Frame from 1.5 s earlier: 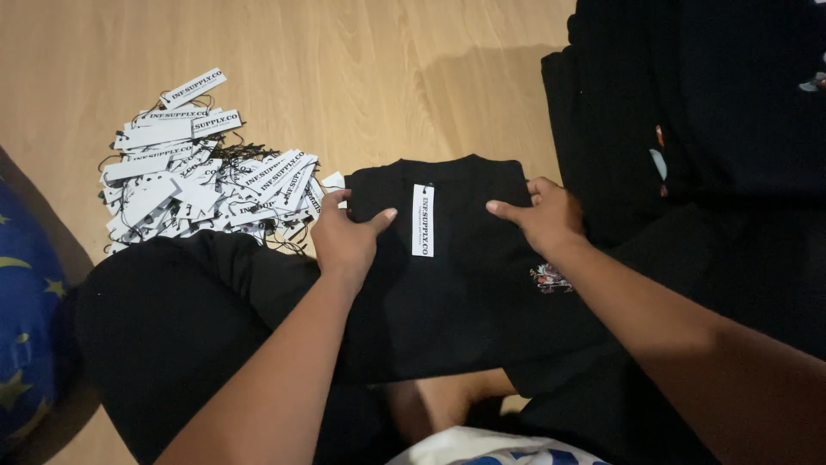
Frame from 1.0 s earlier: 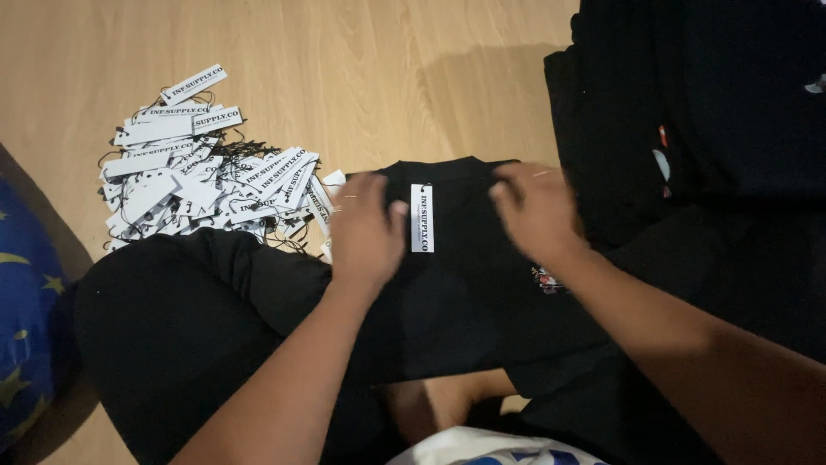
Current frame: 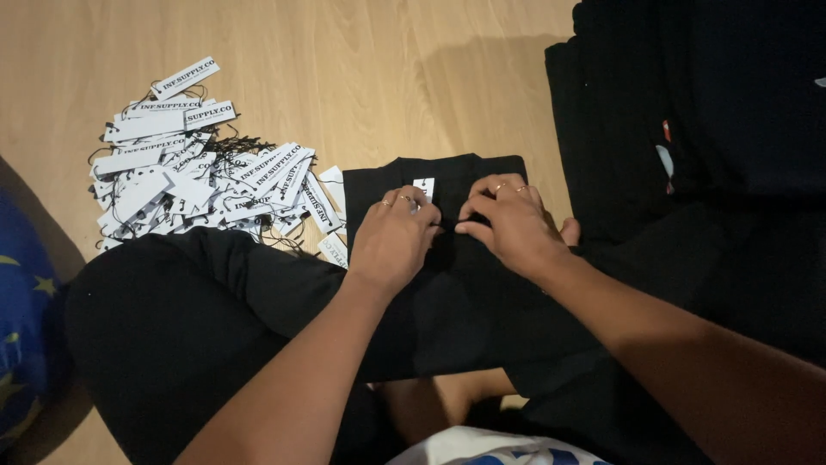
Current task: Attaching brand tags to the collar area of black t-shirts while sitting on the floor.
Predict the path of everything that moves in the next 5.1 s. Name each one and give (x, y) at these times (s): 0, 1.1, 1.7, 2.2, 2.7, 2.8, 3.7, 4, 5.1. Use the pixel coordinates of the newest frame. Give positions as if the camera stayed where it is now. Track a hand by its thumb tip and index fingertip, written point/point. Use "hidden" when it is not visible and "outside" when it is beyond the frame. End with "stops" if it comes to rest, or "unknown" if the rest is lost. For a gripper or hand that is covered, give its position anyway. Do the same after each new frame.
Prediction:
left hand: (432, 231)/(434, 223) (438, 233)/(434, 226) (426, 223)/(429, 220) (432, 225)/(432, 224) (437, 226)/(440, 222) (439, 223)/(438, 222) (436, 228)/(435, 225) (437, 237)/(437, 226) (418, 223)/(421, 206)
right hand: (468, 232)/(473, 225) (483, 215)/(477, 209) (484, 218)/(484, 212) (481, 222)/(485, 217) (468, 235)/(465, 222) (470, 230)/(469, 222) (471, 225)/(472, 224) (466, 237)/(472, 226) (467, 225)/(456, 208)

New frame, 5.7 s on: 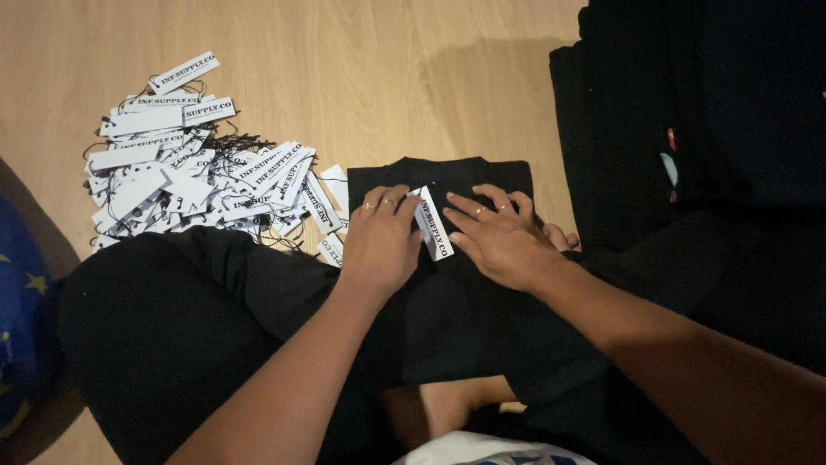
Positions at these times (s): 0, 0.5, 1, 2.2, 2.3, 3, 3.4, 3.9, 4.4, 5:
left hand: (418, 233)/(417, 200) (427, 245)/(418, 202) (422, 246)/(421, 201) (430, 235)/(442, 221) (433, 238)/(445, 226) (439, 233)/(450, 223) (425, 221)/(430, 198) (434, 231)/(424, 203) (429, 237)/(424, 203) (378, 201)/(361, 178)
right hand: (457, 235)/(449, 217) (456, 236)/(453, 218) (458, 224)/(455, 199) (468, 227)/(479, 225) (468, 226)/(480, 224) (465, 243)/(469, 228) (464, 233)/(466, 230) (464, 232)/(465, 226) (475, 226)/(482, 199) (504, 199)/(527, 175)

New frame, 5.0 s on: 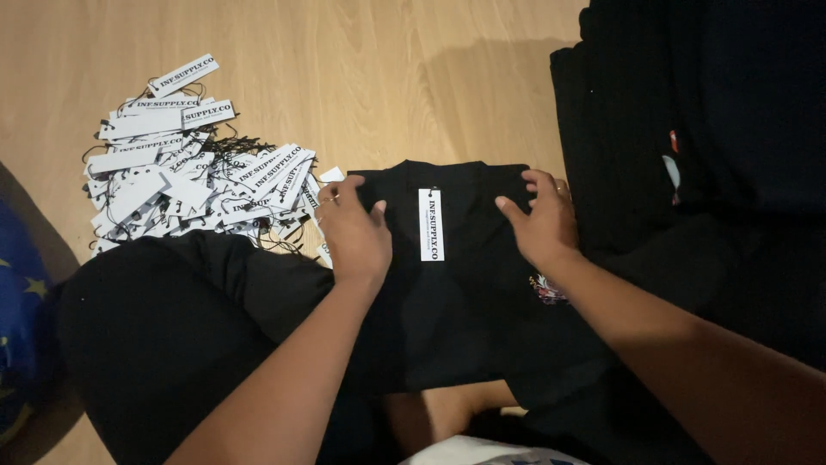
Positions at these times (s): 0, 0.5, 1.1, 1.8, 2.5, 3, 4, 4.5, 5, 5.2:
left hand: (377, 205)/(360, 182) (366, 198)/(346, 201) (375, 186)/(347, 185) (369, 185)/(347, 180) (431, 213)/(415, 179) (428, 232)/(417, 195) (422, 254)/(435, 211) (424, 256)/(439, 216) (436, 207)/(435, 208) (440, 222)/(436, 215)
right hand: (503, 202)/(527, 178) (516, 193)/(534, 184) (506, 191)/(527, 182) (524, 179)/(534, 173) (473, 218)/(466, 182) (496, 226)/(480, 201) (457, 228)/(459, 222) (454, 217)/(466, 227) (451, 235)/(457, 227) (463, 236)/(460, 230)

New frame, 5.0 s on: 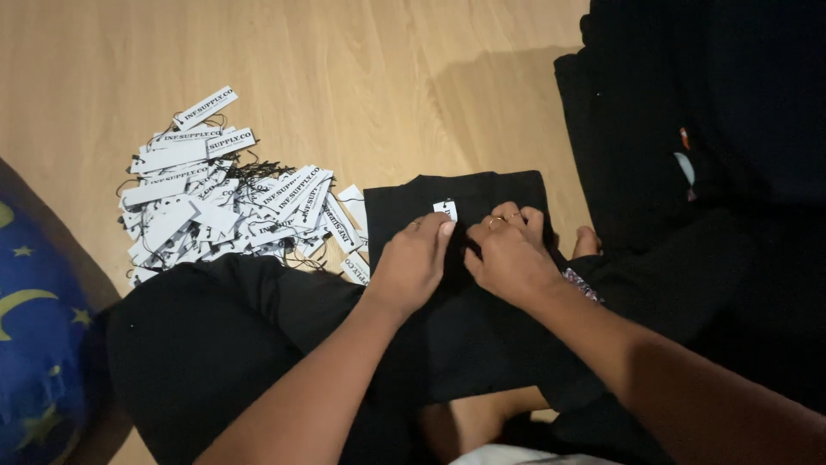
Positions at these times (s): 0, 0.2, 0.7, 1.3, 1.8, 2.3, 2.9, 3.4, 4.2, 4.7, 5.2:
white brand tag: (449, 235) (452, 233) (449, 232) (445, 231) (447, 239) (441, 231) (443, 233) (442, 231) (442, 232) (440, 227) (435, 227)
left hand: (452, 225)/(450, 224) (456, 238)/(451, 231) (447, 254)/(453, 228) (448, 250)/(449, 232) (437, 257)/(429, 220) (439, 259)/(429, 215) (450, 247)/(428, 220) (435, 267)/(433, 209) (447, 254)/(454, 231) (453, 249)/(463, 240) (456, 246)/(462, 243)
right hand: (468, 249)/(473, 241) (479, 250)/(476, 243) (480, 249)/(480, 243) (464, 234)/(465, 229) (480, 223)/(482, 222) (486, 229)/(492, 216) (471, 243)/(471, 245) (477, 241)/(478, 245) (507, 224)/(500, 222) (477, 229)/(471, 222) (466, 260)/(465, 247)

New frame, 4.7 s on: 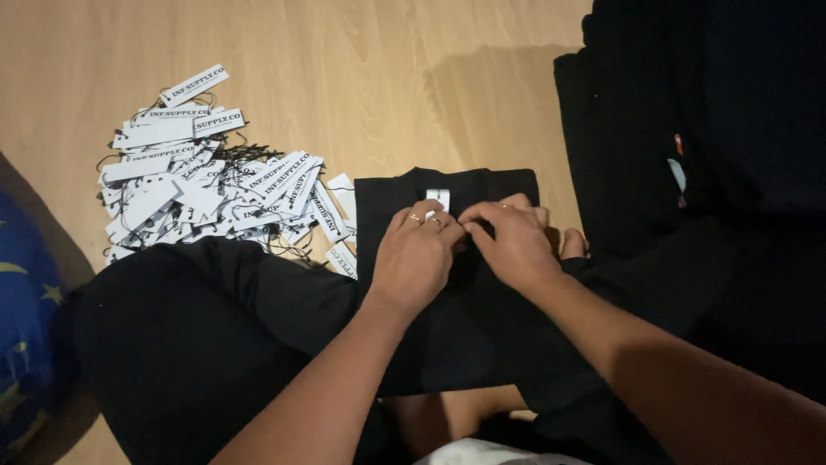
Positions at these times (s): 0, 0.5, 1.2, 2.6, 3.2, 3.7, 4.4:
white brand tag: (436, 223) (431, 223) (428, 226) (422, 226) (419, 222) (421, 223) (441, 229)
left hand: (448, 246)/(458, 237) (451, 244)/(457, 240) (450, 250)/(457, 232) (434, 252)/(455, 216) (442, 243)/(452, 232) (452, 242)/(462, 221) (382, 216)/(377, 203)
right hand: (472, 227)/(466, 220) (461, 258)/(460, 245) (464, 252)/(472, 247) (472, 239)/(470, 235) (487, 219)/(476, 210) (483, 238)/(475, 224) (517, 207)/(522, 183)

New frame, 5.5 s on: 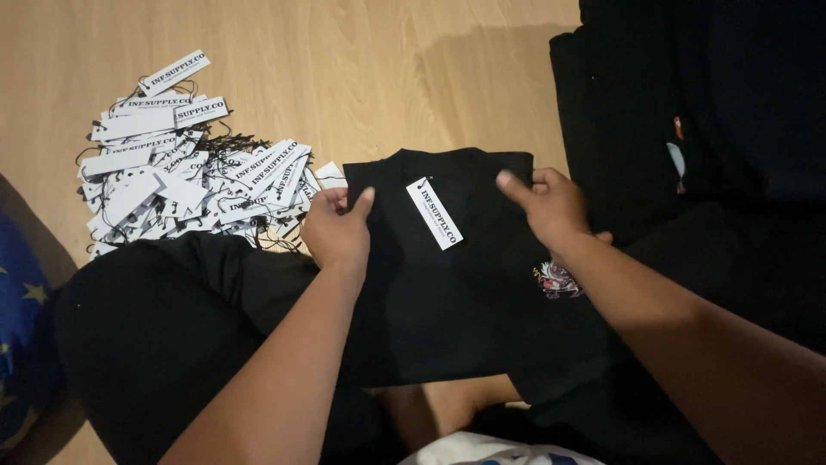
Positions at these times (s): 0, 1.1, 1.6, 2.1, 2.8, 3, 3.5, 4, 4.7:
left hand: (368, 195)/(348, 199) (410, 206)/(403, 185) (435, 237)/(421, 193) (421, 245)/(420, 193) (425, 248)/(431, 215) (426, 245)/(435, 223) (434, 242)/(436, 230) (430, 235)/(434, 224) (435, 232)/(439, 223)
right hand: (504, 183)/(524, 185) (515, 178)/(517, 156) (445, 231)/(439, 199) (451, 218)/(450, 214) (453, 211)/(458, 216) (452, 221)/(458, 222) (457, 232)/(455, 224) (460, 225)/(456, 228) (453, 238)/(455, 228)

